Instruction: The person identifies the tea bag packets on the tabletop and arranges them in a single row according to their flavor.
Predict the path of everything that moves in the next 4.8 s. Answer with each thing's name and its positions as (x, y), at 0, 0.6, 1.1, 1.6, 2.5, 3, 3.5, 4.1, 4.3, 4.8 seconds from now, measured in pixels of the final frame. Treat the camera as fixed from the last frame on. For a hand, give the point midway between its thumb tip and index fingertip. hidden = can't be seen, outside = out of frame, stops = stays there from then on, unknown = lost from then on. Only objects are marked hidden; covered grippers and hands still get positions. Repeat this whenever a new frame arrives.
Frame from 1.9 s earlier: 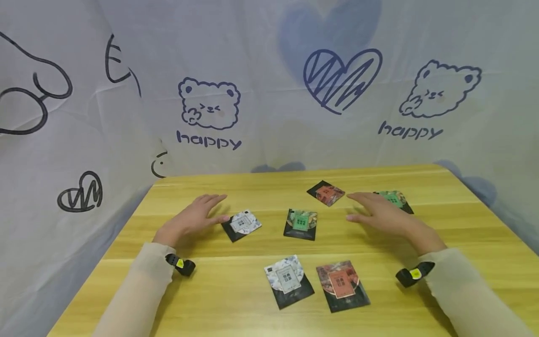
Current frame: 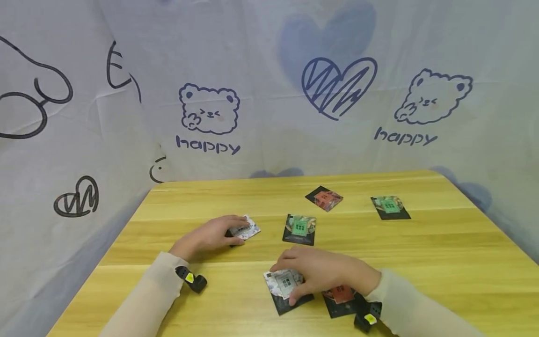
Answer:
white tea bag packet: (243, 229) (243, 230) (236, 235) (232, 236) (230, 240) (228, 239) stops
white tea bag packet: (289, 287) (287, 286) (287, 288) (286, 287) (284, 286) (282, 284) (276, 277) (267, 265) (265, 261) (259, 251)
left hand: (247, 230) (246, 231) (238, 236) (232, 232) (232, 237) stops
right hand: (277, 280) (277, 286) (277, 286) (275, 285) (276, 281) (274, 280) (267, 273) (257, 262) (254, 257) (250, 246)

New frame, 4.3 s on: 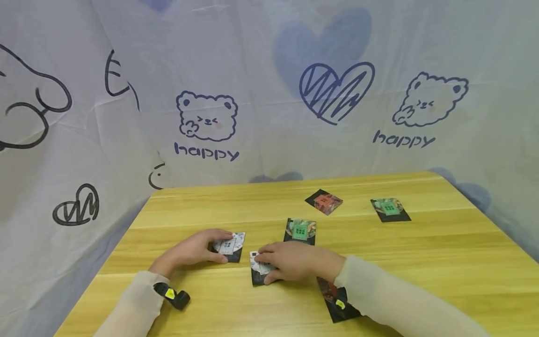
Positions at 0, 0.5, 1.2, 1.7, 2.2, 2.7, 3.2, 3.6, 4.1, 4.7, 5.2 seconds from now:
white tea bag packet: (268, 267) (262, 256) (261, 246) stops
right hand: (257, 264) (253, 253) (251, 243) (251, 243) (250, 242) (251, 239) (272, 226) (286, 225) (291, 229) (295, 233) (290, 238)

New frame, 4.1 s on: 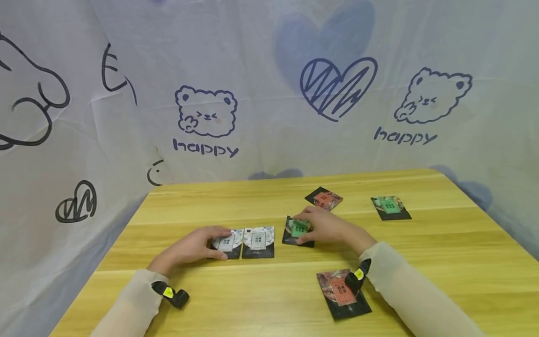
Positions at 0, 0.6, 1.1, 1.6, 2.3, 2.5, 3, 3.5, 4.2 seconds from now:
green tea bag packet: (299, 231) (300, 232) (296, 238) (293, 241) stops
right hand: (291, 226) (294, 230) (290, 236) (287, 239) (287, 239) (288, 238) (294, 228) (316, 216) (348, 202)

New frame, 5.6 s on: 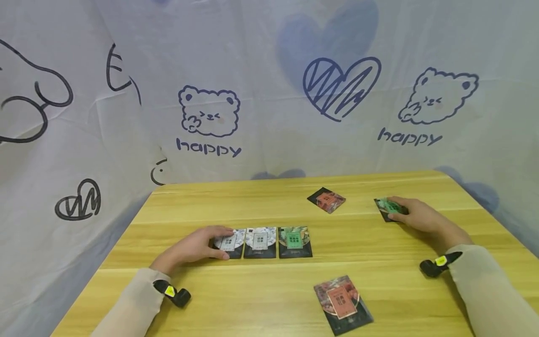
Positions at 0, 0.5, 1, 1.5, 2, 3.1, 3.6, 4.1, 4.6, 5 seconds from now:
green tea bag packet: (393, 209) (394, 211) (394, 214) (389, 216) (382, 220) (361, 231) (352, 234) (343, 237) (335, 239) (332, 238)
right hand: (378, 203) (378, 206) (375, 210) (371, 213) (363, 217) (344, 225) (337, 228) (328, 231) (320, 234) (318, 234)

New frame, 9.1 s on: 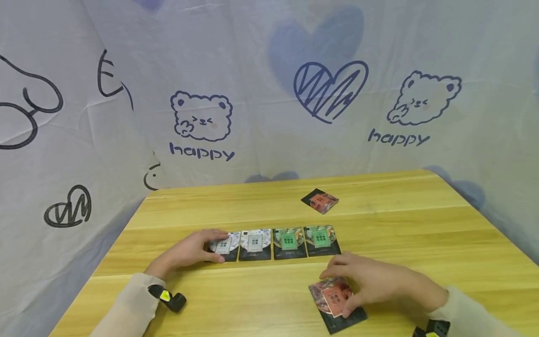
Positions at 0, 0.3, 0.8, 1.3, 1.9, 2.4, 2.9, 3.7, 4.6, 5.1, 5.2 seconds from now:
red tea bag packet: (337, 304) (338, 305) (343, 299) (354, 297) (369, 293) (374, 284) (377, 273) (367, 254) (358, 240) stops
right hand: (324, 288) (324, 294) (328, 290) (343, 290) (350, 286) (356, 278) (359, 266) (351, 248) (344, 236) stops

